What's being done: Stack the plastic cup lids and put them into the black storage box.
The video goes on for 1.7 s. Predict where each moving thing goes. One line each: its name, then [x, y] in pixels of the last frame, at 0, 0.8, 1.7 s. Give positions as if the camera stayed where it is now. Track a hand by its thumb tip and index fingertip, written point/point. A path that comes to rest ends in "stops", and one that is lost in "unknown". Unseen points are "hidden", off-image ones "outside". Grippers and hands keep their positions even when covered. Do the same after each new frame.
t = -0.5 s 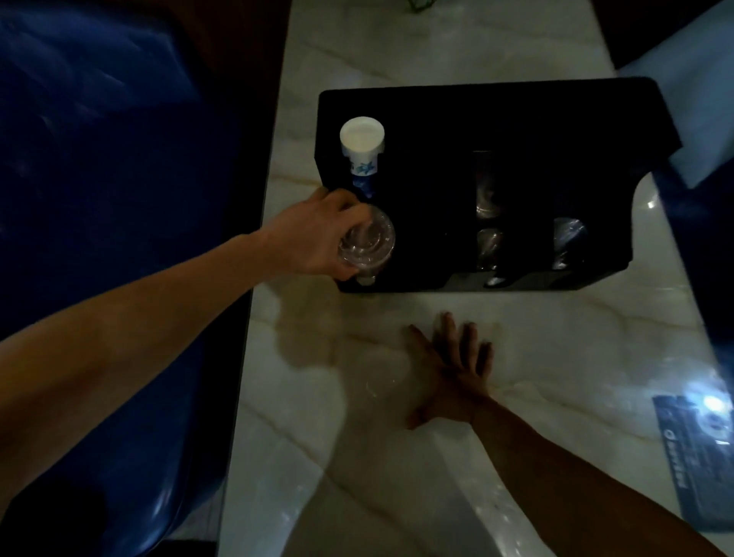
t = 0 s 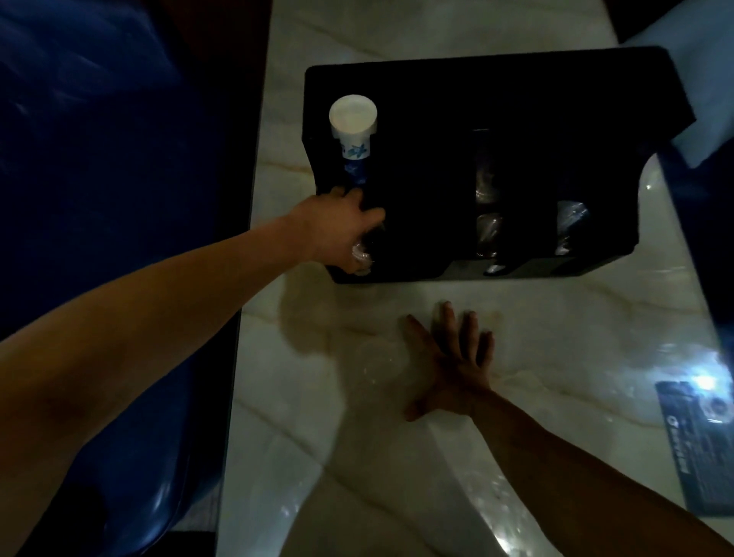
left hand: [356, 269]/[369, 218] [367, 270]/[368, 224] [363, 253]/[371, 224]

